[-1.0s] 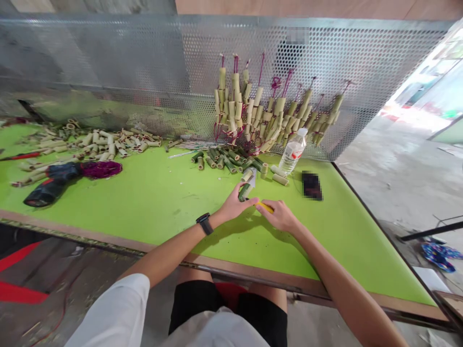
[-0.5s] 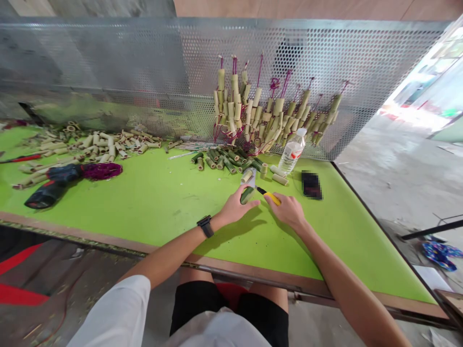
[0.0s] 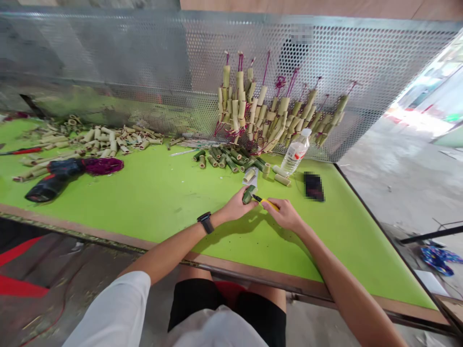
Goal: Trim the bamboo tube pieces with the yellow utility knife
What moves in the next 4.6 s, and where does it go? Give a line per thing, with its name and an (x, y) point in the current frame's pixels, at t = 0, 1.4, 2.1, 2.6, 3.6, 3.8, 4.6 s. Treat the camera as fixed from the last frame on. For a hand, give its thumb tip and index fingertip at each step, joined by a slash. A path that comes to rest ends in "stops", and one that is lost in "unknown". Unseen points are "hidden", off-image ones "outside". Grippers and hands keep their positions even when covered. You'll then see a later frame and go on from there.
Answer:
yellow utility knife: (268, 203) (267, 202) (264, 206) (290, 189) (267, 200) stops
short green bamboo tube: (248, 195) (246, 192) (248, 192) (256, 200) (247, 190) stops
left hand: (260, 201)/(255, 188) (254, 197)/(252, 191) (253, 200)/(251, 192) (259, 204)/(257, 200) (254, 196)/(252, 193) (256, 196)/(252, 195) (255, 198)/(251, 197)
right hand: (260, 202)/(272, 213) (260, 201)/(269, 211) (258, 205)/(267, 215) (277, 186)/(280, 197) (261, 199)/(262, 203) (261, 199)/(261, 204) (263, 200)/(266, 205)

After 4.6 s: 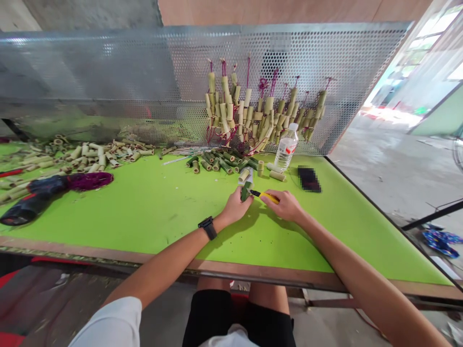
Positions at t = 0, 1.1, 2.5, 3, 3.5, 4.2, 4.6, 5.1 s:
yellow utility knife: (266, 197) (264, 198) (276, 188) (265, 195) stops
short green bamboo tube: (246, 191) (243, 192) (254, 201) (243, 191) (254, 201) (248, 197) (239, 188) (239, 187)
left hand: (252, 196)/(248, 195) (252, 197)/(248, 194) (259, 203)/(254, 201) (256, 194)/(247, 194) (259, 203)/(255, 198) (256, 200)/(252, 196) (249, 186)/(243, 191) (249, 190)/(243, 192)
right hand: (260, 196)/(265, 203) (258, 198)/(264, 205) (268, 186)/(272, 195) (262, 194)/(266, 200) (264, 201)/(265, 201) stops

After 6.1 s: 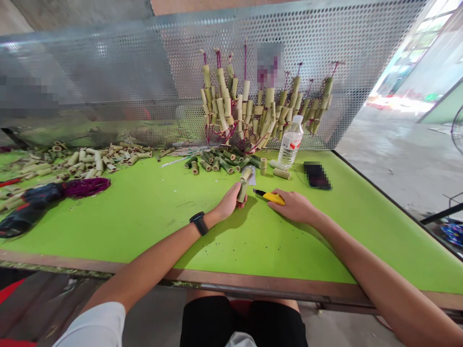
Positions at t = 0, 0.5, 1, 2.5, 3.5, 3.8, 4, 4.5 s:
yellow utility knife: (271, 198) (271, 197) (272, 197) (268, 199) (266, 206) stops
left hand: (241, 180)/(245, 197) (241, 179)/(244, 196) (242, 179)/(244, 195) (257, 203)/(244, 181) (260, 210)/(245, 180) (260, 207)/(245, 181) (261, 207)/(246, 181) (261, 205)/(250, 182)
right hand: (269, 201)/(271, 199) (269, 201)/(271, 199) (269, 201)/(271, 199) (262, 202)/(265, 203) (260, 207)/(265, 212) (260, 208)/(264, 213) (260, 207)/(264, 213) (259, 206)/(261, 210)

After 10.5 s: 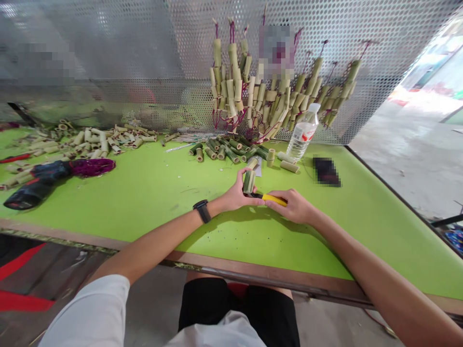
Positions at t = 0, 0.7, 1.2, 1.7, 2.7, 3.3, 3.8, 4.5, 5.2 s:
yellow utility knife: (271, 199) (271, 191) (271, 198) (277, 185) (271, 198) stops
left hand: (266, 203)/(254, 172) (269, 193)/(253, 173) (269, 198)/(252, 170) (269, 194)/(255, 173) (268, 204)/(260, 174) (267, 204)/(260, 175) (266, 203)/(258, 173) (266, 199)/(259, 174) (266, 204)/(261, 174)
right hand: (262, 201)/(269, 208) (264, 194)/(264, 193) (262, 198)/(266, 205) (269, 186)/(270, 187) (262, 199)/(267, 207) (261, 200)/(266, 208) (262, 200)/(268, 209) (260, 198)/(265, 206) (261, 200)/(271, 212)

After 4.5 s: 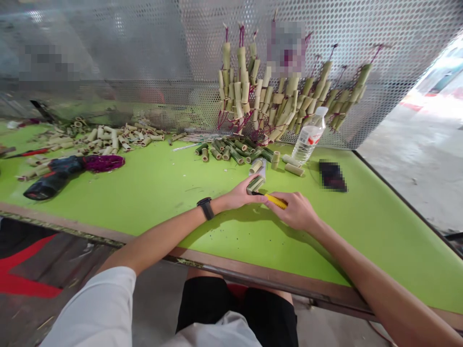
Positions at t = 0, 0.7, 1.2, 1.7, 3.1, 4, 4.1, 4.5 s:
yellow utility knife: (273, 200) (273, 201) (274, 200) (275, 200) (277, 191) (277, 192) (277, 191) (294, 179)
left hand: (270, 200)/(263, 176) (269, 205)/(265, 176) (269, 202)/(264, 176) (270, 203)/(265, 176) (259, 187)/(256, 173) (267, 189)/(261, 185) (267, 187)/(260, 185) (259, 181)/(261, 181)
right hand: (263, 199)/(268, 208) (264, 202)/(274, 214) (264, 200)/(272, 212) (265, 201)/(272, 212) (269, 190)/(280, 202) (269, 191)/(278, 202) (269, 191)/(278, 201) (284, 177)/(288, 187)

